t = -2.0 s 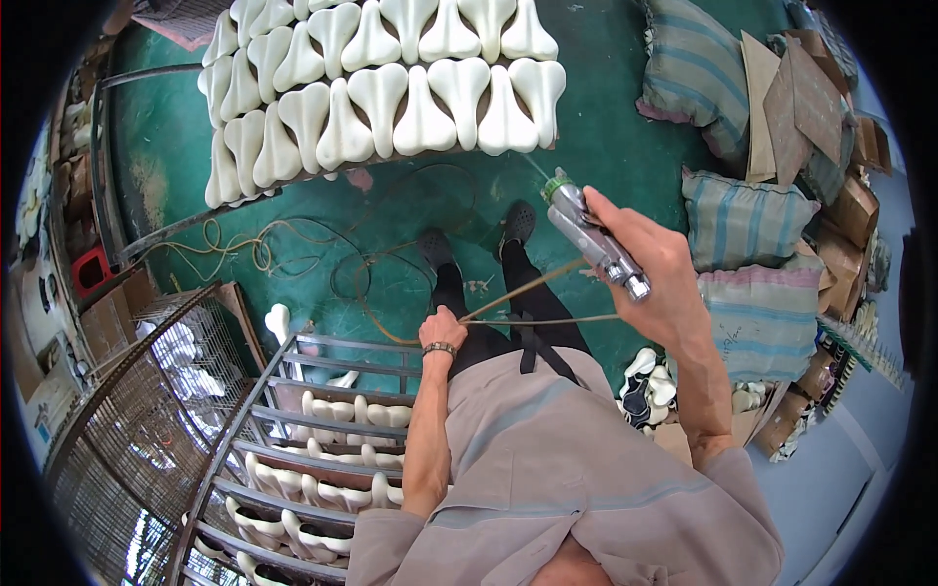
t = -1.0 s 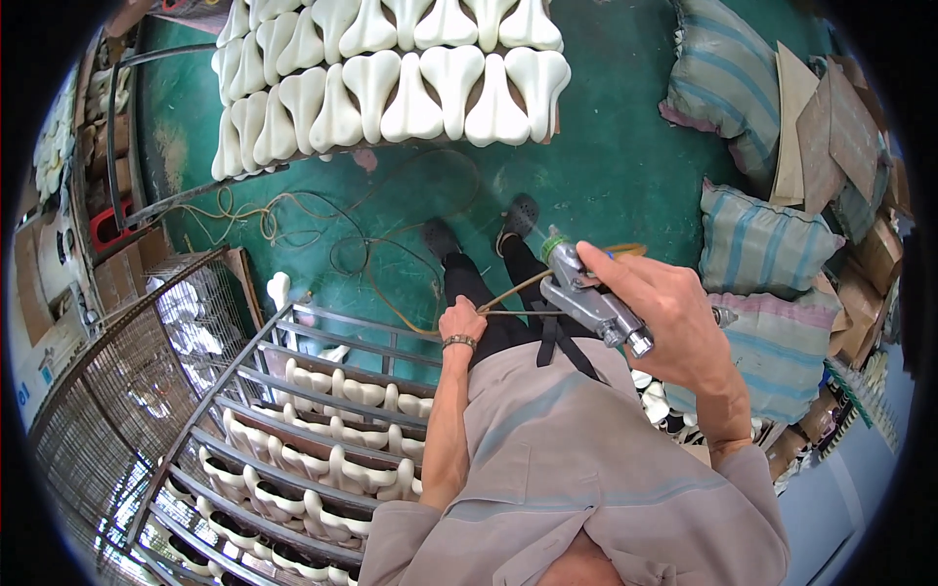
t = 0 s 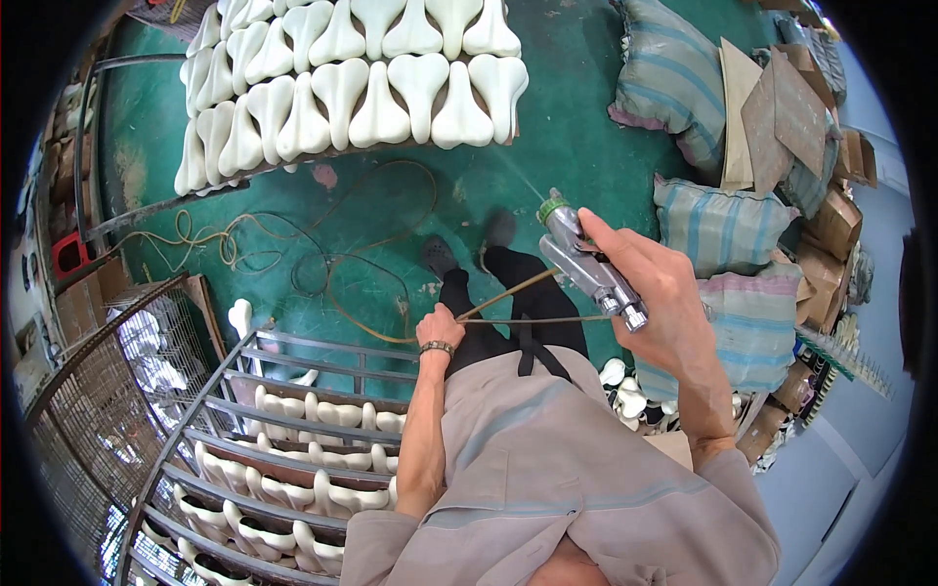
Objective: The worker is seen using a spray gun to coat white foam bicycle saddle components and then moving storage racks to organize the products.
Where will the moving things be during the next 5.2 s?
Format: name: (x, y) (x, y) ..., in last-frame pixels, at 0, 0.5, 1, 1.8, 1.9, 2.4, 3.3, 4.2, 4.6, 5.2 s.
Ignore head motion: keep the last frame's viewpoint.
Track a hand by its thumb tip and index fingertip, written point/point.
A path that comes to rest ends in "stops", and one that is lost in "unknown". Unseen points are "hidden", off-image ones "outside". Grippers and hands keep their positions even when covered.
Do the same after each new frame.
metal spray gun with green nozzle: (585, 264) (649, 233) (683, 237) (710, 237) (709, 250) (724, 230) (749, 269) (744, 271) (760, 286) hidden
pair of yellowish spray hoses: (466, 316) (483, 311) (506, 311) (513, 307) (518, 304) (540, 291) (562, 285) (567, 292) (641, 250) (747, 251)
left hand: (461, 316)/(443, 318) (479, 313)/(465, 316) (502, 311)/(489, 314) (510, 306)/(496, 307) (517, 301)/(503, 303) (542, 288)/(527, 289) (564, 286)/(551, 286) (575, 312)/(564, 311) (657, 252)/(643, 251) (753, 268)/(752, 248)
right hand: (620, 290)/(581, 211) (669, 264)/(653, 192) (702, 262)/(688, 200) (720, 270)/(715, 208) (723, 268)/(716, 211) (735, 242)/(728, 189) (753, 286)/(758, 243) (739, 286)/(736, 289) (756, 290)/(753, 292) (778, 239)/(777, 240)

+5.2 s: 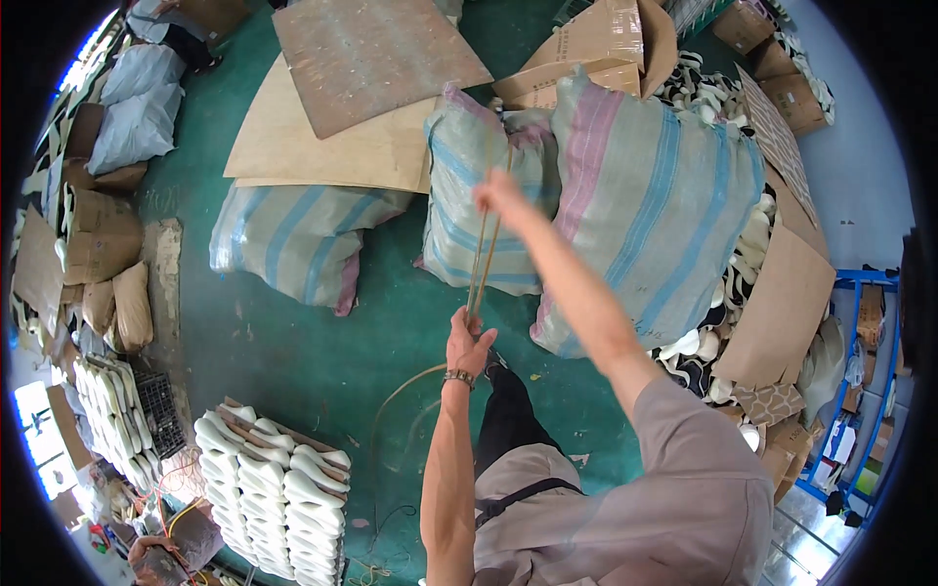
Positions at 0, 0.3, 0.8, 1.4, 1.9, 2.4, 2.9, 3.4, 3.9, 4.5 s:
pair of yellowish spray hoses: (472, 311) (481, 328) (464, 365) (372, 395) (341, 429) stops
left hand: (494, 329)/(466, 306) (494, 368)/(458, 349) (398, 498)/(384, 491) (474, 543)/(475, 538) (334, 568)/(336, 555) outside outside outside/(274, 576) outside/(278, 570) outside/(287, 567)
right hand: (474, 188)/(480, 186) (459, 300)/(461, 303) (537, 279)/(543, 274) (370, 451)/(372, 443) (293, 474)/(299, 470) outside outside outside (256, 547)/(259, 543) (283, 458)/(285, 450)

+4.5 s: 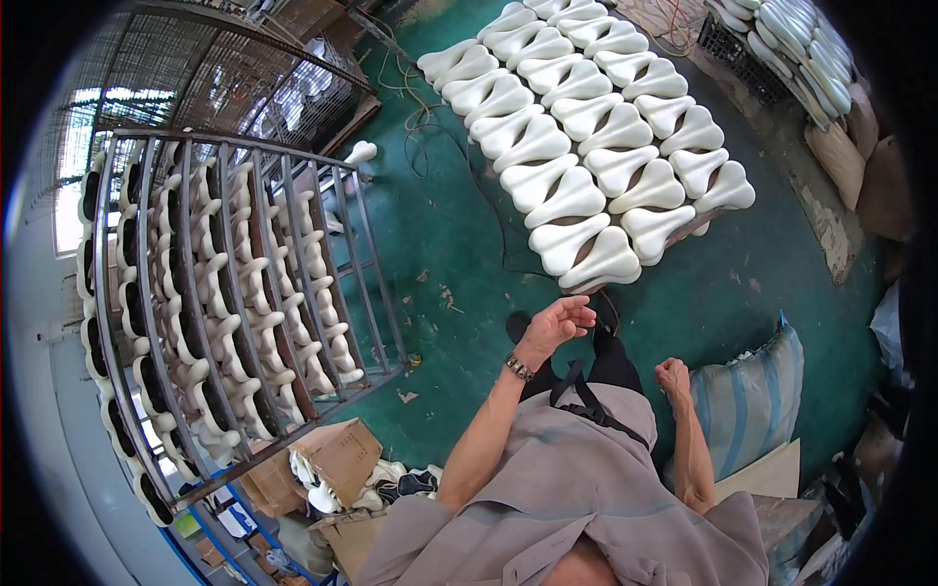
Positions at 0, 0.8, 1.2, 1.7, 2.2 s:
left hand: (572, 325)/(588, 298) (573, 330)/(569, 315) (524, 343)/(520, 344) (490, 368)/(492, 371) (519, 329)/(523, 332)
right hand: (660, 365)/(661, 375) (652, 368)/(651, 371) (643, 375)/(640, 377) (627, 387)/(629, 388) (662, 346)/(661, 350)

